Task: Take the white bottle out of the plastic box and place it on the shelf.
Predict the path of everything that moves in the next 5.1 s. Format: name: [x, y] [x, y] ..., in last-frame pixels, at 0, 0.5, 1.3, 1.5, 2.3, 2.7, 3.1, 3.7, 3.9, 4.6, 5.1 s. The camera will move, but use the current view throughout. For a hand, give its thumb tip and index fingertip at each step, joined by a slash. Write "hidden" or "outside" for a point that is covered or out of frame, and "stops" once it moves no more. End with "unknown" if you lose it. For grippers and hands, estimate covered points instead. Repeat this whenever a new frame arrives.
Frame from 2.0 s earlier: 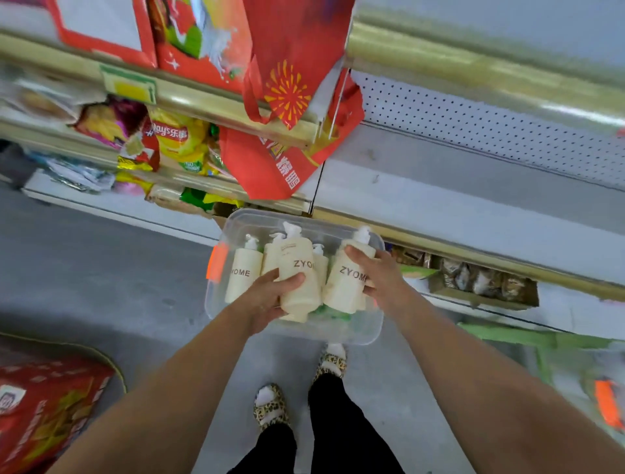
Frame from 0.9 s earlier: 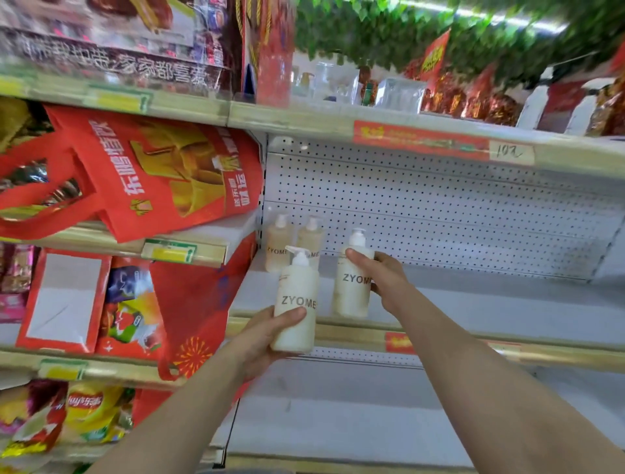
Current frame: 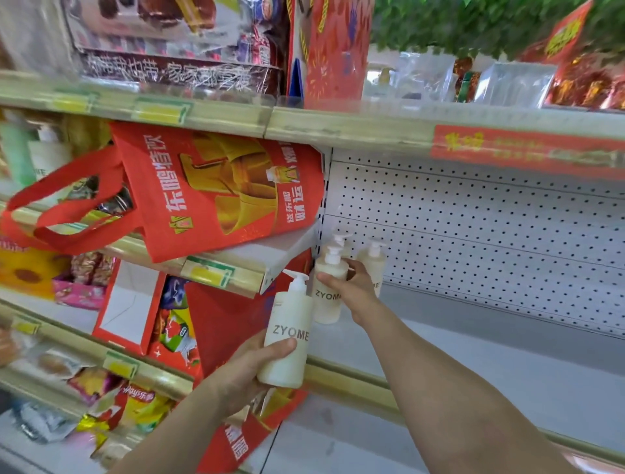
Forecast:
white ZYOME pump bottle: [288, 334] [345, 302] [370, 302] [369, 296] [371, 289] stops
left hand: [298, 350]/[301, 337] [356, 315]/[353, 296] [341, 295]/[320, 270] [340, 293]/[319, 269] [317, 292]/[309, 270] [246, 314]/[243, 283] [203, 410]/[198, 381] outside outside outside outside
right hand: [318, 275]/[340, 261] [359, 266]/[353, 269] [366, 299]/[379, 276] [365, 293]/[378, 271] [359, 295]/[382, 266] [292, 338]/[325, 306] [270, 428]/[307, 401] outside outside outside outside

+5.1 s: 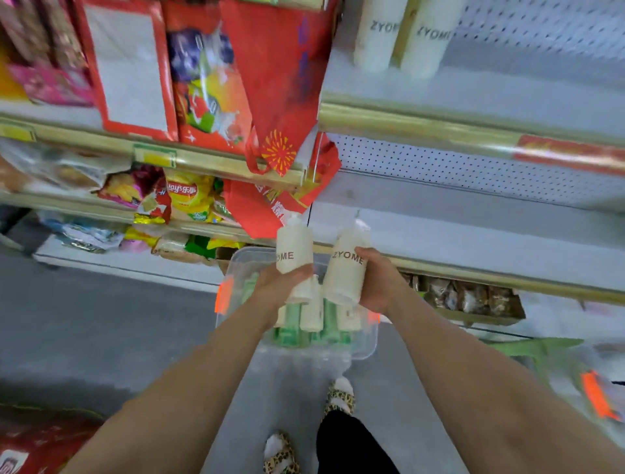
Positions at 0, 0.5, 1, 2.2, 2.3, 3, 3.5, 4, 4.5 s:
white ZYOME pump bottle: [295, 259] [383, 154] [423, 66] [455, 38] [466, 30] [518, 18] [494, 25] [500, 3] [500, 3]
white ZYOME pump bottle: [347, 266] [485, 148] [534, 30] [483, 11] outside stops
left hand: [316, 271]/[306, 268] [393, 163]/[396, 154] [462, 80]/[434, 73] [490, 47]/[443, 39] [501, 42]/[452, 32] outside [449, 15]/outside [456, 3]/outside outside
right hand: [351, 254]/[336, 256] [489, 123]/[455, 129] [516, 32]/[522, 16] outside/[497, 3] outside outside [487, 21]/outside outside outside

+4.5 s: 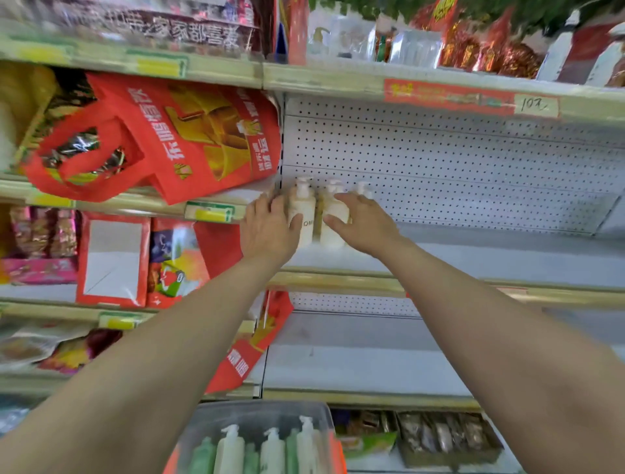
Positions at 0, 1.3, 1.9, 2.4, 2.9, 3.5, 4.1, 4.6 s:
white ZYOME pump bottle: [229, 454] [228, 462] [222, 466] [236, 458] [244, 379] [283, 294] [279, 277] [325, 254]
white ZYOME pump bottle: [272, 455] [268, 456] [266, 465] [277, 463] [308, 361] [325, 232] [304, 229] [303, 227]
left hand: [298, 214]/[280, 197] [234, 471]/[211, 470] outside [242, 460]/[239, 464] [249, 378]/[268, 376] [296, 317]/[294, 301] [289, 300]/[284, 286] [329, 274]/[327, 261]
right hand: [326, 215]/[336, 192] [260, 443]/[274, 450] [252, 461]/[270, 453] [269, 459]/[277, 452] [310, 345]/[313, 339] [317, 229]/[328, 208] [295, 227]/[309, 207] [325, 235]/[318, 237]

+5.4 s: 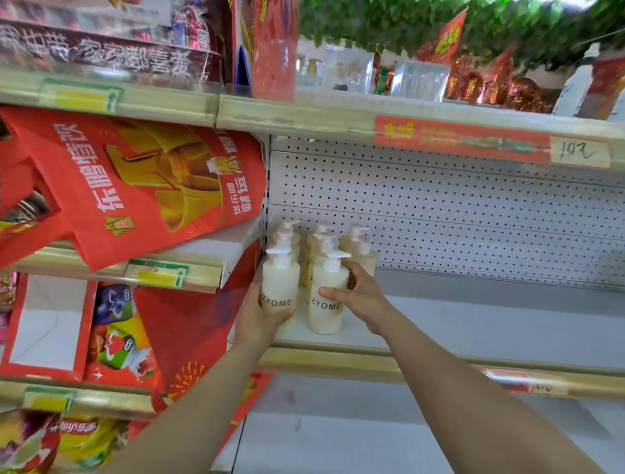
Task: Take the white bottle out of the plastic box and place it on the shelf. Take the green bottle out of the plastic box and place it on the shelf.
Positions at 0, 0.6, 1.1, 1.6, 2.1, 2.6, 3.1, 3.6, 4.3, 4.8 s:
white ZYOME pump bottle: outside outside outside outside outside outside outside outside outside [378, 316]
green bottle: hidden hidden hidden outside outside outside outside outside [243, 467] [286, 366]
left hand: [293, 312]/[271, 283] [291, 314]/[267, 286] [271, 300]/[255, 290] [239, 356]/[217, 330] outside/[198, 464] outside outside outside outside/[252, 473] [301, 402]/[284, 364]
right hand: [319, 291]/[336, 263] [318, 290]/[334, 268] [322, 290]/[351, 259] [294, 364]/[329, 325] outside/[294, 463] outside outside outside outside/[312, 467] [367, 331]/[385, 302]

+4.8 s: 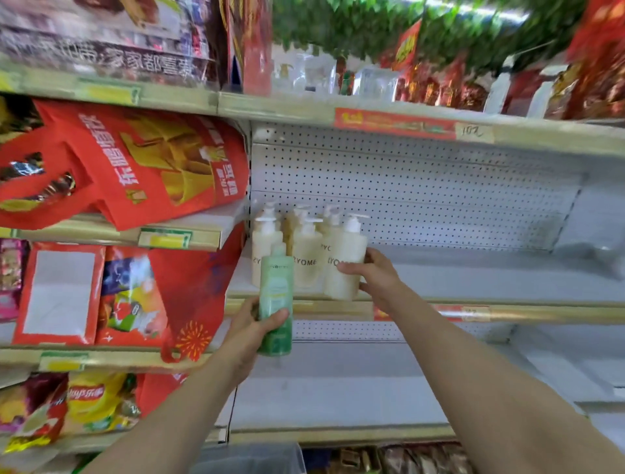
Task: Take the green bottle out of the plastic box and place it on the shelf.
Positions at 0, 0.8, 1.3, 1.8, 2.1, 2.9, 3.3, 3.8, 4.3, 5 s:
white ZYOME pump bottle: [345, 261] [338, 257] [346, 252] [355, 246] [355, 246] [350, 249] [346, 251] [341, 256] [338, 260] [338, 260]
green bottle: [276, 299] [297, 278] [340, 282] [382, 246] [385, 233] [355, 234] [351, 232] [352, 231] [356, 226] [356, 226]
left hand: [290, 314]/[275, 299] [311, 288]/[299, 275] [353, 295]/[335, 280] [376, 247]/[349, 232] [364, 237]/[336, 215] [356, 242]/[339, 226] [355, 242]/[338, 225] [353, 243]/[336, 226] [325, 209]/[304, 200] [238, 321]/[213, 317]
right hand: [336, 269]/[350, 252] [335, 268]/[340, 252] [353, 253]/[344, 262] [385, 226]/[388, 225] [386, 218]/[390, 213] [355, 225]/[361, 215] [350, 224]/[356, 215] [352, 219]/[360, 214] [364, 200]/[370, 180] [283, 330]/[296, 310]

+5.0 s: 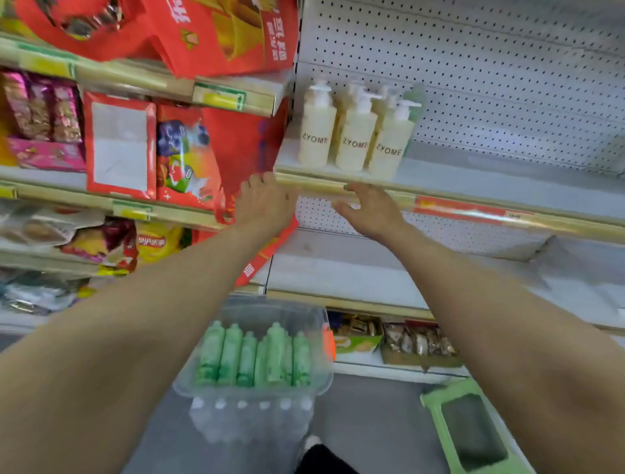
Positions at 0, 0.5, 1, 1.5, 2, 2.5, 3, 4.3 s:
green bottle: [210, 353] [210, 353] [210, 353] [212, 349] [227, 351] [257, 261] [341, 168] [402, 151]
green bottle: [275, 353] [275, 353] [275, 353] [276, 352] [279, 339] [310, 277] [410, 186] [439, 135]
left hand: [294, 186]/[268, 182] [243, 332]/[221, 330] [225, 353]/[202, 362] [221, 361]/[199, 363] [244, 354]/[235, 361] [275, 274]/[259, 272] [364, 188]/[345, 176] [440, 163]/[410, 152]
right hand: [334, 200]/[346, 187] [285, 335]/[297, 331] [261, 351]/[287, 341] [270, 355]/[280, 352] [282, 337]/[273, 342] [305, 279]/[297, 281] [410, 187]/[387, 187] [434, 142]/[439, 131]

